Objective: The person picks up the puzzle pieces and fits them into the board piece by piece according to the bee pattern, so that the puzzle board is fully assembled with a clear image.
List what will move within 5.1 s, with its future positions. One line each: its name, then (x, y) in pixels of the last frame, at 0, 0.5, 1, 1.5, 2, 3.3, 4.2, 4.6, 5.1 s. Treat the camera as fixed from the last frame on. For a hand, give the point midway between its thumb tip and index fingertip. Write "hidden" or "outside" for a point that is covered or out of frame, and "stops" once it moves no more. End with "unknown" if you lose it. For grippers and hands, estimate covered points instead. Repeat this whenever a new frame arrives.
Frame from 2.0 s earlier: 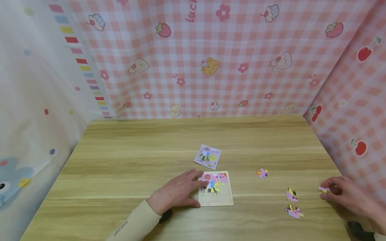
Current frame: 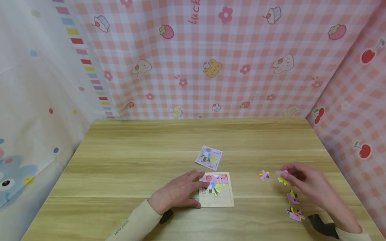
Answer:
yellow bee-face puzzle piece: (282, 177) (264, 175) (253, 175) (247, 172) (236, 177) (225, 187) stops
right hand: (276, 171) (260, 170) (251, 169) (243, 168) (235, 172) (226, 181) (223, 182) (223, 183) (226, 180)

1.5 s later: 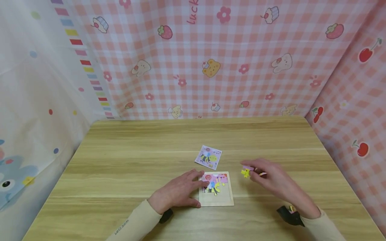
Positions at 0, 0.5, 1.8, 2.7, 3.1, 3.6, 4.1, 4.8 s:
yellow bee-face puzzle piece: (247, 171) (236, 176) (225, 186) (222, 187) stops
right hand: (242, 167) (234, 171) (225, 180) (223, 181) (222, 182) (225, 179) (223, 191) (224, 191)

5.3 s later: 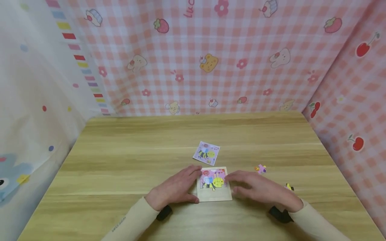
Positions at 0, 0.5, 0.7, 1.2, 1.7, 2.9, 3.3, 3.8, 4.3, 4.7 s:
pink corner puzzle piece with bee tail: (289, 188) (289, 188) (289, 188) (289, 188) (289, 188) (291, 186) (290, 183) (283, 179) (270, 177) (256, 180)
right hand: (226, 181) (248, 166) (256, 164) (269, 162) (283, 173) (284, 184) (284, 178) (278, 173) (266, 172) (253, 175)

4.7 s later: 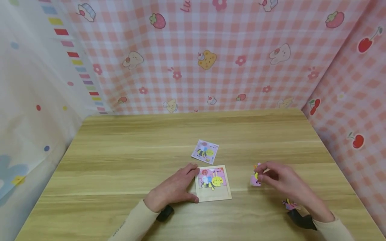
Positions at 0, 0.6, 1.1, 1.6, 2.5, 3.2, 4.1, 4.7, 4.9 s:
pink corner puzzle piece with bee tail: (256, 179) (238, 179) (229, 179) (219, 181) (209, 185) (205, 189) (204, 191) stops
right hand: (253, 174) (237, 174) (227, 173) (218, 175) (208, 177) (205, 180) (203, 183) stops

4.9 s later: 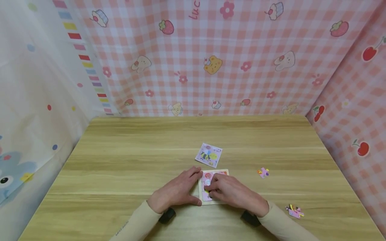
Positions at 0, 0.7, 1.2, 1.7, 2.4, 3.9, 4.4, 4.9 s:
right hand: (206, 188) (205, 192) (210, 186) (211, 198) (211, 198) (251, 175) (270, 178) (283, 192)

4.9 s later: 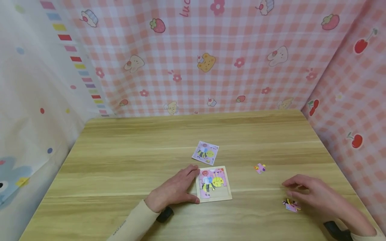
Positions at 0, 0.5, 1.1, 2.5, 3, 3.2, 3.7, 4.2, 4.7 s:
pink edge puzzle piece with bee stripes: (291, 206) (291, 206) (290, 202) (253, 187) (241, 187) (236, 187) (227, 185) (222, 186) (218, 185)
right hand: (280, 186) (282, 197) (282, 198) (246, 185) (235, 185) (232, 183) (226, 180) (223, 180) (220, 181)

